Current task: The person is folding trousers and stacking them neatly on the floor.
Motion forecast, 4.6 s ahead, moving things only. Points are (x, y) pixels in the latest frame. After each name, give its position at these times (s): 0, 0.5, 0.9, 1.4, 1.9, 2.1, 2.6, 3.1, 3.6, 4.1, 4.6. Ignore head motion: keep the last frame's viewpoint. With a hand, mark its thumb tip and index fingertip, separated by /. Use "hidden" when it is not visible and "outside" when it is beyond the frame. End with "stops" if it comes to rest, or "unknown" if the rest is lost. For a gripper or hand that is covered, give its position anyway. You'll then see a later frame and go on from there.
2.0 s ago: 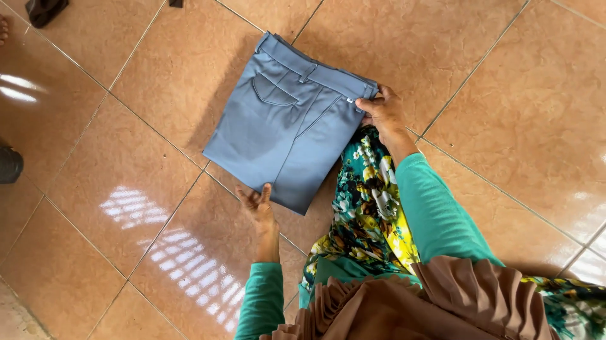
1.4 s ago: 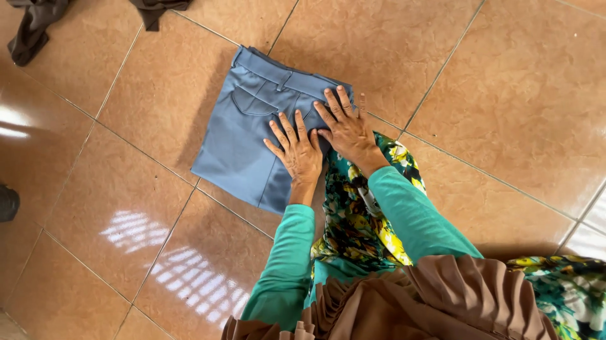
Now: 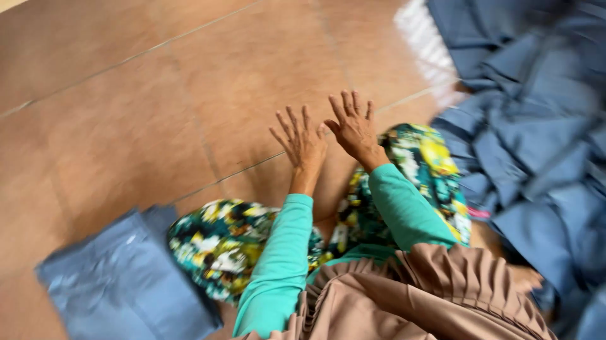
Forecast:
blue-grey trousers: hidden outside outside outside outside outside outside outside outside outside (599, 32)
left hand: (322, 127)/(305, 108) (503, 173)/(517, 142) (522, 213)/(532, 189) (478, 178)/(473, 163) (501, 161)/(507, 135) (525, 161)/(543, 132) (505, 131)/(515, 105) (497, 152)/(511, 128) (493, 141)/(513, 127) (590, 10)/outside outside
right hand: (327, 123)/(334, 97) (526, 170)/(560, 158) outside (500, 218)/(500, 204) (546, 127)/(546, 117) outside outside (542, 152)/(545, 157) (544, 180)/(558, 177) outside unknown

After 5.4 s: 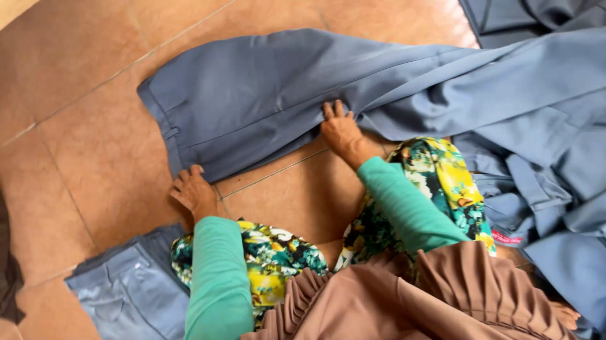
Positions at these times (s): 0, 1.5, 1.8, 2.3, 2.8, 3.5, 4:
blue-grey trousers: (360, 90) (224, 100) (244, 120) (243, 118) (241, 125) (246, 133) (280, 112)
left hand: (198, 182)/(201, 173) (77, 170)/(89, 153) (158, 183)/(167, 186) (258, 170)/(254, 156) (232, 171)/(236, 172) (253, 180)/(249, 164) (323, 145)/(311, 124)
right hand: (333, 125)/(331, 120) (359, 87)/(354, 93) (370, 135)/(366, 130) (385, 103)/(397, 81) (396, 117)/(391, 91) (375, 117)/(401, 106) (436, 20)/outside

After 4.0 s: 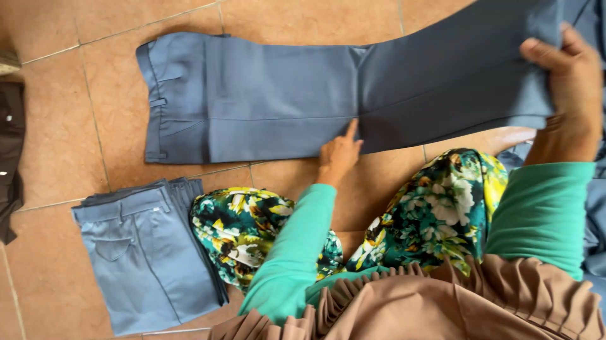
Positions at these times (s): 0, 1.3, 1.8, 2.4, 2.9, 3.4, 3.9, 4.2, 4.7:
blue-grey trousers: (331, 99) (284, 99) (348, 101) (323, 112) (321, 114) (282, 139) (317, 120) stops
left hand: (358, 143)/(351, 120) (287, 141)/(281, 128) (374, 150)/(372, 131) (280, 148)/(275, 146) (292, 159)/(270, 158) (254, 163)/(258, 152) (341, 135)/(330, 118) (364, 172)/(353, 147) (367, 179)/(354, 150)
right hand: (524, 48)/(532, 28) (411, 108)/(414, 100) (443, 52)/(442, 27) (352, 142)/(353, 115) (351, 180)/(348, 130) (350, 177)/(328, 160) (361, 150)/(369, 142) (367, 148)/(379, 136) (371, 93)/(382, 93)

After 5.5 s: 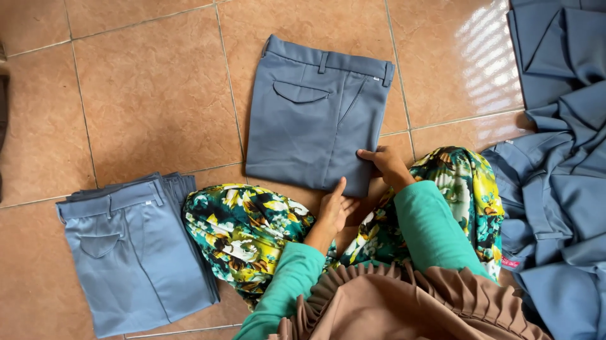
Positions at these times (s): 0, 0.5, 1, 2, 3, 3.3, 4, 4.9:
blue-grey trousers: (317, 115) (306, 141) (189, 132) (110, 288) (115, 270) stops
left hand: (344, 177)/(341, 185) (308, 199)/(302, 193) (143, 228)/(140, 214) (172, 329)/(164, 331) (137, 237)/(111, 232) (144, 232)/(118, 226) (275, 169)/(264, 153) (537, 227)/(559, 211)
right hand: (360, 152)/(368, 154) (377, 103)/(380, 110) (228, 52)/(231, 44) (118, 228)/(119, 206) (140, 234)/(111, 227) (150, 230)/(121, 220) (280, 173)/(276, 147) (580, 239)/outside

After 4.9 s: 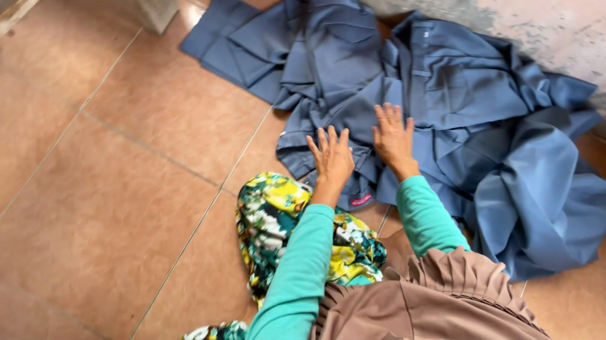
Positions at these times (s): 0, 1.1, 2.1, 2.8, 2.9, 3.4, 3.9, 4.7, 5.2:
blue-grey trousers: (464, 85) (430, 132) (415, 139) (388, 111) (368, 96) (270, 151) (166, 225) (145, 274) (141, 294)
left hand: (347, 151)/(343, 131) (305, 135)/(289, 102) (310, 113)/(310, 91) (254, 81)/(256, 66) (227, 80)/(231, 66) (138, 264)/(146, 258) outside (80, 332)/(104, 317) outside
right hand: (374, 131)/(376, 107) (346, 131)/(341, 108) (364, 82)/(360, 74) (419, 74)/(430, 67) (411, 39)/(424, 36) (277, 149)/(278, 149) (179, 221)/(184, 220) (194, 230)/(195, 230) (227, 186)/(228, 188)

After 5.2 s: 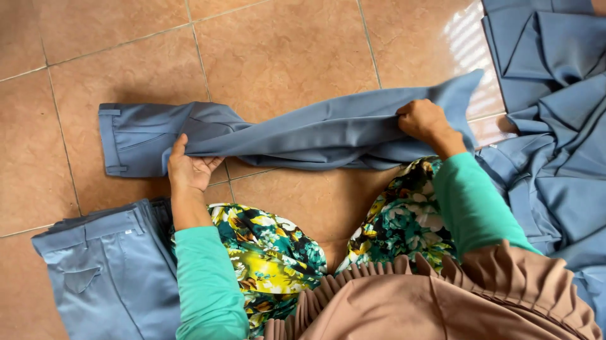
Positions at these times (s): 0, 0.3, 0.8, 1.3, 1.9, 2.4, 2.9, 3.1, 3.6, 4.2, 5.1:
blue-grey trousers: (294, 134) (288, 135) (272, 79) (259, 124) (257, 129) (269, 123) (266, 129) (264, 127) (290, 117) stops
left hand: (179, 129)/(196, 133) (176, 137)/(193, 141) (129, 117)/(158, 103) (143, 155)/(156, 164) (297, 168)/(294, 146) (244, 144)/(243, 133) (287, 180)/(288, 173) (288, 180)/(289, 172) (295, 122)/(298, 116) (300, 69)/(296, 70) (349, 106)/(346, 85)
right hand: (405, 118)/(399, 118) (388, 102)/(383, 102) (435, 47)/(423, 38) (369, 160)/(362, 150) (425, 99)/(453, 86) (443, 59)/(448, 9) (423, 135)/(440, 114) (416, 133)/(434, 127) (452, 116)/(471, 97) (465, 108)/(467, 107) (393, 118)/(401, 93)

